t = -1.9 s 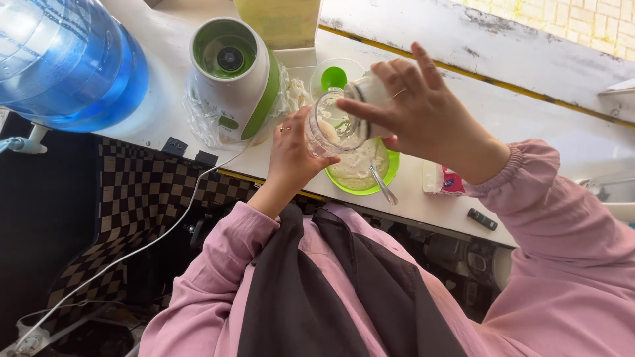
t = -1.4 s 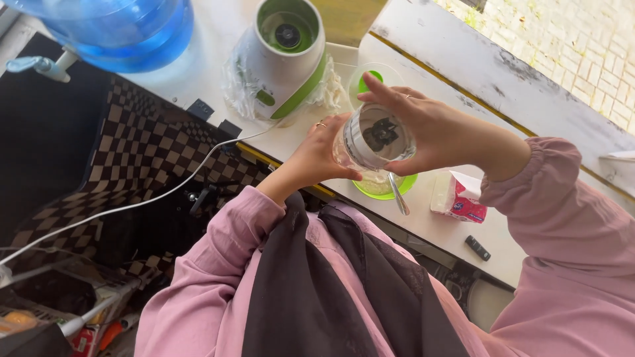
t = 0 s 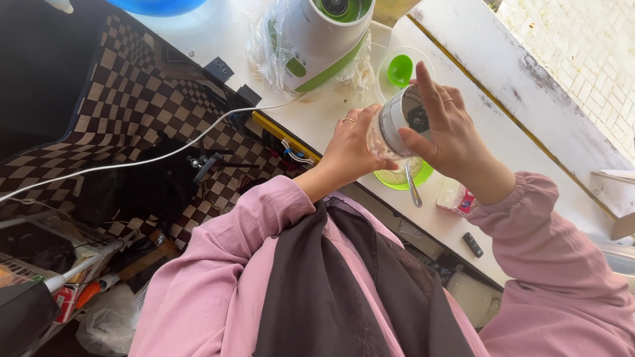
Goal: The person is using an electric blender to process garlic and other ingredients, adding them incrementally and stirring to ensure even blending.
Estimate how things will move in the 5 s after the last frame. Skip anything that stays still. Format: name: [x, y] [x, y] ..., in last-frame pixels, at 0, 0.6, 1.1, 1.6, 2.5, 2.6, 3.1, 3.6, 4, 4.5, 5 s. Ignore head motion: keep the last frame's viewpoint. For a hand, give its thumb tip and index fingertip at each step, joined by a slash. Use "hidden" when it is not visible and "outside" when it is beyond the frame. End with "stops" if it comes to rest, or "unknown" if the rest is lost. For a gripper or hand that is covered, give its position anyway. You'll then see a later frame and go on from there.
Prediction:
clear blender jar: [387, 139] [375, 134] [382, 162] [401, 163] [418, 119] [419, 101] [433, 21] outside outside outside outside
gray blender blade lid: [409, 121] [399, 116] [406, 138] [434, 153] [460, 102] [457, 67] outside outside outside outside outside
left hand: [397, 168]/[379, 107] [381, 165]/[374, 101] [385, 180]/[401, 127] [408, 199]/[414, 124] [431, 158]/[419, 83] [436, 128]/[416, 52] [455, 18]/outside [385, 70]/[381, 39] [310, 81]/[305, 67] [290, 72]/[276, 50] [295, 68]/[285, 45]
right hand: [403, 133]/[421, 70] [391, 147]/[385, 85] [413, 156]/[391, 129] [445, 176]/[432, 158] [500, 138]/[486, 59] outside [451, 59]/[469, 20] outside outside outside outside

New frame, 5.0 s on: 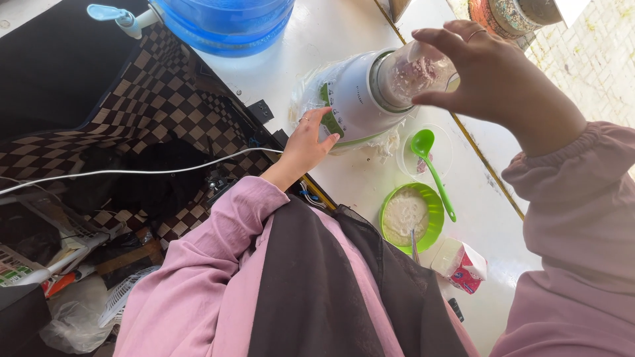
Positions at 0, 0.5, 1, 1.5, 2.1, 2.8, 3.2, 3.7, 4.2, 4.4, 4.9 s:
white tissue sheet: [476, 262] [476, 262] [476, 262] [476, 262] [476, 262] [476, 262] [472, 258] [447, 184] [361, 143] [372, 137] [392, 104]
pink tissue pack: [458, 266] [458, 266] [458, 266] [458, 266] [458, 266] [458, 266] [460, 266] [485, 270] stops
left hand: [337, 135]/[331, 110] [367, 130]/[347, 73] [385, 127]/[357, 69] [383, 127]/[356, 67] [382, 129]/[355, 70] [389, 134]/[368, 70] [376, 127]/[355, 62] [433, 220]/[426, 162] [356, 128]/[386, 131] [371, 125]/[399, 122] [361, 85]/[368, 89]
right hand: [418, 101]/[419, 36] [411, 95]/[417, 39] [401, 57]/[431, 38] [429, 104]/[401, 54] [420, 110]/[408, 60] [563, 285]/[585, 283] [480, 269]/[480, 266] [477, 177]/[491, 164] [382, 178]/[421, 114] [354, 182]/[376, 124] [423, 121]/[419, 117]

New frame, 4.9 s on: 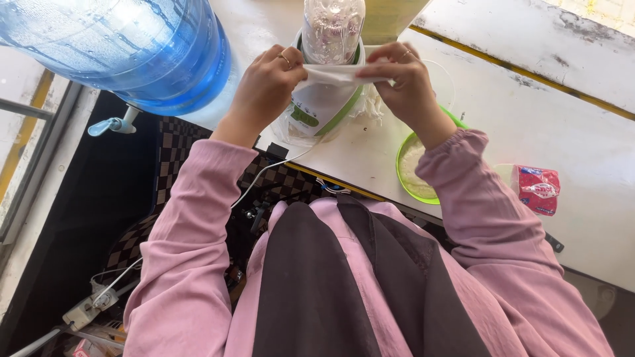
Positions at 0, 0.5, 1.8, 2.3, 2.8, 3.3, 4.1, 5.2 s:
crumpled stained tissue wad: [371, 105] [371, 105] [385, 95] [400, 85] [386, 92] [368, 94] [388, 84] [384, 100]
left hand: [294, 75]/[302, 75] [318, 73]/[298, 45] [310, 82]/[283, 42] [305, 88]/[304, 75] [348, 134]/[354, 125] [327, 145]/[330, 133] [335, 135]/[340, 125] [369, 92]/[386, 93]
right hand: [369, 74]/[358, 73] [367, 60]/[356, 62] [391, 94]/[397, 84] [415, 83]/[417, 71] [392, 88]/[401, 75] [365, 116]/[374, 85] [391, 89]/[397, 67] [383, 102]/[392, 81]

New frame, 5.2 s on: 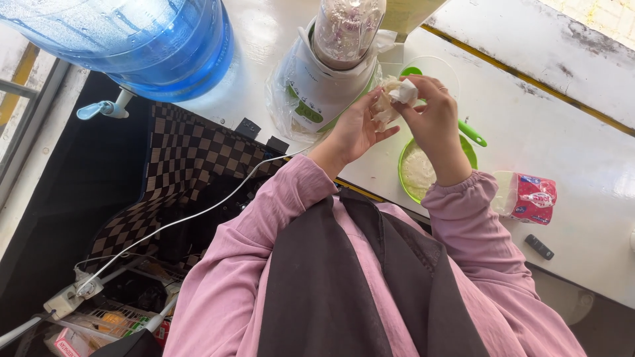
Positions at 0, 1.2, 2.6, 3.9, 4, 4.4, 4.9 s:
white tissue sheet: hidden hidden hidden [587, 194] [548, 172] [397, 92] hidden
crumpled stained tissue wad: [394, 99] [385, 82] [378, 100] stops
pink tissue pack: [524, 197] [524, 197] [530, 194] [556, 198] stops
left hand: [377, 89]/[394, 91] [350, 111]/[356, 100] [353, 127]/[360, 116] [371, 154]/[375, 132] [393, 165]/[395, 132] [361, 124]/[360, 101] unknown
right hand: [392, 101]/[403, 79] [385, 85]/[397, 69] [529, 207]/[538, 196] [613, 186]/[617, 180] [571, 182]/[578, 158] [431, 63]/[454, 51] unknown

